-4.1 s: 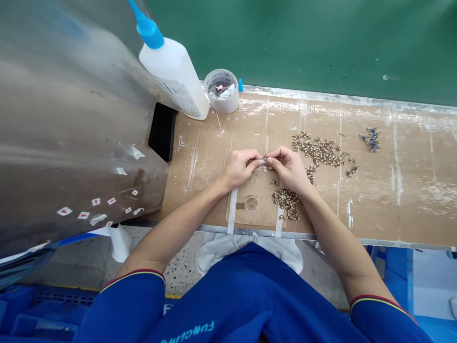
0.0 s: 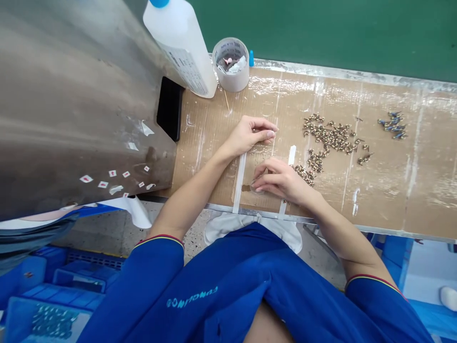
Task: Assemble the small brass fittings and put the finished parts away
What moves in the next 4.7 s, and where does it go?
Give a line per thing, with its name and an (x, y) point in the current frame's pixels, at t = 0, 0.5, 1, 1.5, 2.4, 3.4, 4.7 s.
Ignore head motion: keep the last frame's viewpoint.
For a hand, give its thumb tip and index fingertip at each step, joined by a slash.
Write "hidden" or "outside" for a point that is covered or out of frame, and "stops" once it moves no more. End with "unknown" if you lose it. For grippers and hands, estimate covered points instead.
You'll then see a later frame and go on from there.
thin wooden glue stick: (256, 185) (261, 178) (288, 140) (286, 139) (289, 143) hidden hidden
small blue insert: (276, 132) (275, 138) (278, 143) stops
left hand: (279, 134)/(275, 133) (277, 141)/(276, 139) (277, 147)/(277, 147) (277, 148)/(278, 148) (276, 147)/(278, 147) (275, 145)/(277, 146) (279, 145)/(278, 150)
right hand: (254, 186)/(253, 190) (260, 177)/(261, 182) (298, 134)/(296, 138) (292, 134)/(290, 139) (294, 141)/(291, 147) (276, 160)/(273, 163) (280, 144)/(284, 145)

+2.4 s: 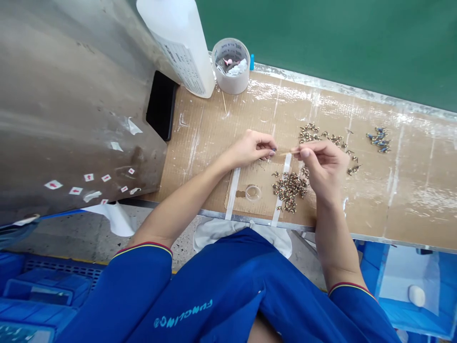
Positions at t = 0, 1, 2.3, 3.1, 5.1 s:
small blue insert: (275, 151) (276, 149) (278, 150) (278, 153) (394, 136)
small brass fitting: hidden hidden (282, 149) (281, 151) (397, 137)
right hand: (294, 152)/(289, 156) (272, 167)/(269, 170) (278, 151)/(281, 153) (276, 152)/(280, 154) (390, 137)/(390, 138)

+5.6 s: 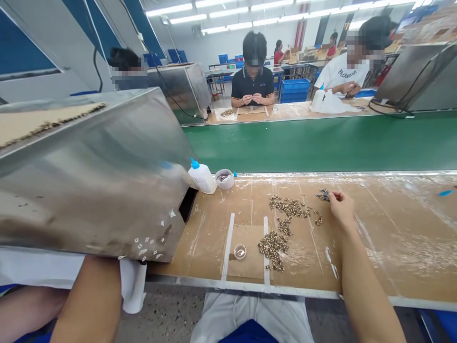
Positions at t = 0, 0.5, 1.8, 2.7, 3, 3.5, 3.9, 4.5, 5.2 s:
thin wooden glue stick: hidden hidden (239, 247) (241, 248) (252, 231) (257, 212) (256, 214) (256, 214) (252, 227)
small blue insert: hidden hidden (250, 209) (251, 211) (253, 214) (255, 216) stops
right hand: (327, 190)/(328, 194) (311, 190)/(314, 194) (239, 248)/(241, 251) (240, 244)/(244, 251) (250, 221)/(256, 227) (260, 208)/(263, 211) (258, 210)/(261, 213) (256, 212)/(259, 215) (252, 220)/(256, 225)

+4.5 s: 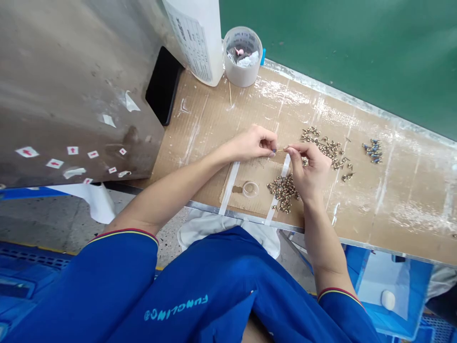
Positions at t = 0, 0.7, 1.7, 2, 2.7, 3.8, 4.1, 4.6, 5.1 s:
thin wooden glue stick: (283, 150) (279, 170) hidden hidden hidden hidden hidden hidden hidden
small blue insert: (275, 151) (275, 152) (276, 148) (278, 142) (280, 144) stops
small brass fitting: hidden hidden hidden hidden (300, 144) (285, 143) stops
left hand: (272, 156)/(272, 155) (271, 156)/(272, 156) (273, 152)/(271, 152) (274, 147)/(272, 148) (277, 148)/(275, 149) (279, 146)/(277, 150) (278, 147)/(275, 151) (277, 149)/(274, 152) (280, 150)/(279, 149)
right hand: (289, 147)/(286, 152) (285, 162)/(284, 167) (312, 145)/(308, 142) (303, 145)/(297, 145) (304, 148)/(296, 147) (283, 143)/(284, 144) (281, 144)/(283, 148) (278, 146)/(282, 152) (283, 146)/(284, 149)

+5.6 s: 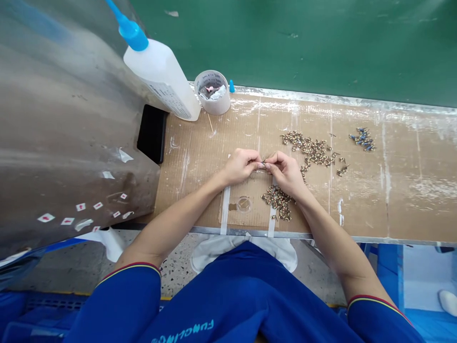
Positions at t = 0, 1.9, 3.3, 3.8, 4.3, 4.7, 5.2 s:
small blue insert: (263, 163) (370, 138) (373, 145) (369, 145) (376, 144) hidden hidden
small brass fitting: (265, 163) (373, 139) (375, 145) (371, 145) (377, 144) hidden hidden
small blue insert: hidden hidden hidden (214, 175) (252, 148) (253, 152) (257, 153)
right hand: (260, 163)/(266, 167) (372, 135)/(373, 137) (371, 143)/(376, 141) (373, 135)/(375, 141) (381, 139)/(384, 138) (294, 156)/(290, 154) (244, 204)/(245, 204)

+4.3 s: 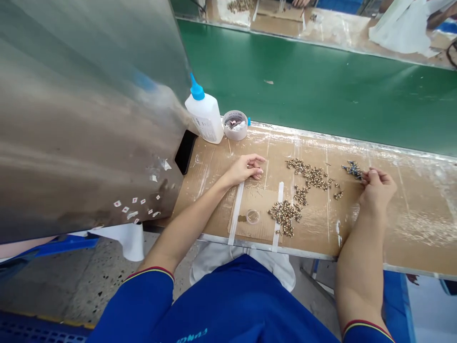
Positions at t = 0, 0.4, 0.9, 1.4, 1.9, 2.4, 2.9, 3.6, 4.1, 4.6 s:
thin wooden glue stick: hidden hidden (256, 212) (251, 216) (256, 213) (250, 216) (279, 181) stops
small blue insert: (263, 169) (264, 172) (267, 173) (266, 169) (265, 170) (266, 171) (274, 180) stops
left hand: (263, 172)/(264, 165) (264, 174)/(262, 170) (268, 175)/(265, 175) (267, 172)/(265, 171) (266, 173)/(265, 172) (266, 174)/(266, 174) (273, 183)/(274, 184) stops
right hand: (368, 170)/(370, 170) (298, 177)/(294, 176) (255, 214)/(254, 215) (252, 212)/(250, 218) (255, 213)/(253, 219) (253, 214)/(251, 221) (285, 177)/(283, 179) (284, 175)/(282, 176) (282, 176)/(280, 178) (280, 178)/(278, 181)

